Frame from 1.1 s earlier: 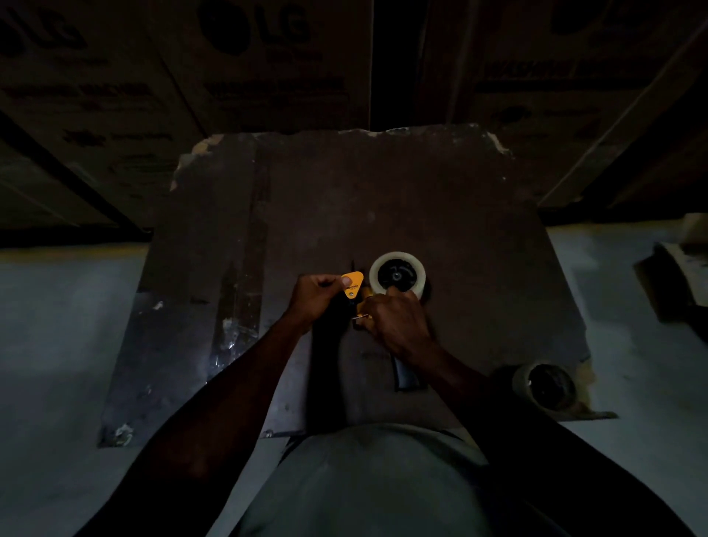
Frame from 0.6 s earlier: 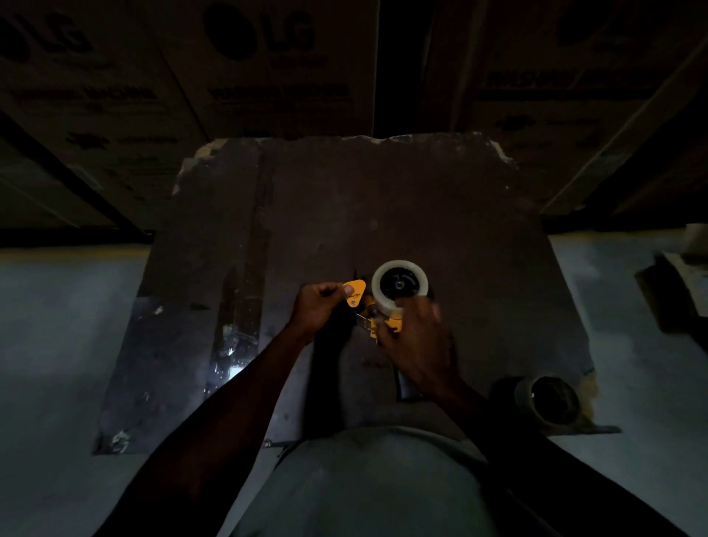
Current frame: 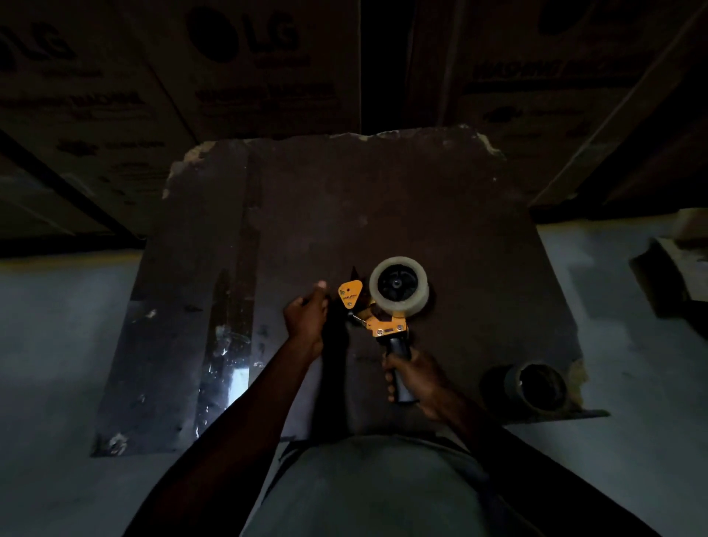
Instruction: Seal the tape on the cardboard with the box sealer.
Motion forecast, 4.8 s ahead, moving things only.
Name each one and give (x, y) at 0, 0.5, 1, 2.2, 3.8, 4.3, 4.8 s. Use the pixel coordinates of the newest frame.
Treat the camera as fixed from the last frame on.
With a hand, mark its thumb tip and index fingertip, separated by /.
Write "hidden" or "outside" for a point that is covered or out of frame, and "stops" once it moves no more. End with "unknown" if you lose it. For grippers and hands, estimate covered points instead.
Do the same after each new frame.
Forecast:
yellow tape dispenser with clear tape roll: (385, 311) (424, 338) (415, 368) (425, 411) (442, 489) (441, 477) (440, 466)
left hand: (326, 286)/(328, 295) (383, 321)/(392, 333) (373, 327)/(372, 329) (390, 342)/(392, 335) (398, 438)/(432, 413) (399, 431)/(428, 406) (405, 432)/(443, 415)
right hand: (386, 364)/(386, 364) (439, 397)/(439, 382) (419, 432)/(436, 409) (418, 459)/(427, 455) (437, 533)/outside unknown

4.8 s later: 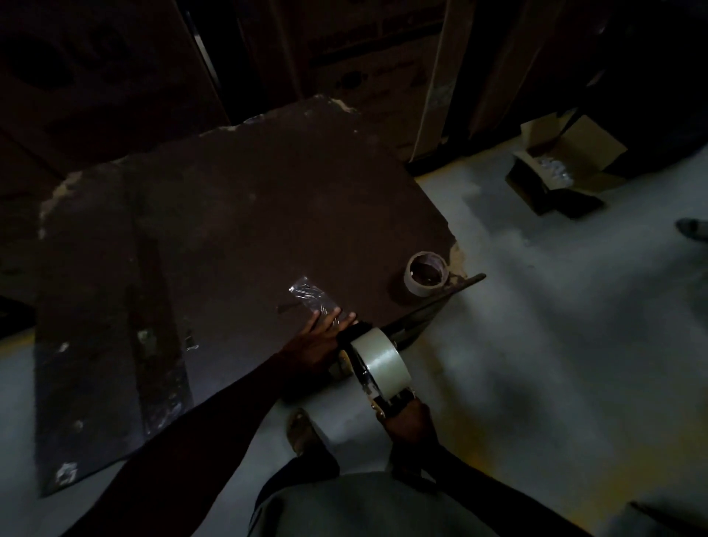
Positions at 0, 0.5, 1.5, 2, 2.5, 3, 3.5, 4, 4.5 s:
yellow tape dispenser with clear tape roll: (381, 370) (378, 367) (403, 366) (336, 298) (277, 250) (276, 195) (271, 182) (252, 184) (254, 173)
left hand: (339, 351)/(357, 318) (341, 350)/(359, 320) (339, 350)/(355, 319) (300, 326)/(299, 284) (237, 269)/(230, 268) (217, 213)/(209, 215) (197, 191)/(189, 182) (183, 168)/(165, 168) (186, 167)/(189, 164)
right hand: (383, 415)/(392, 409) (379, 427)/(388, 415) (399, 416)/(408, 418) (328, 345)/(334, 345) (272, 295)/(292, 295) (302, 235)/(309, 235) (312, 217)/(310, 217) (296, 223)/(299, 223) (286, 218)/(296, 218)

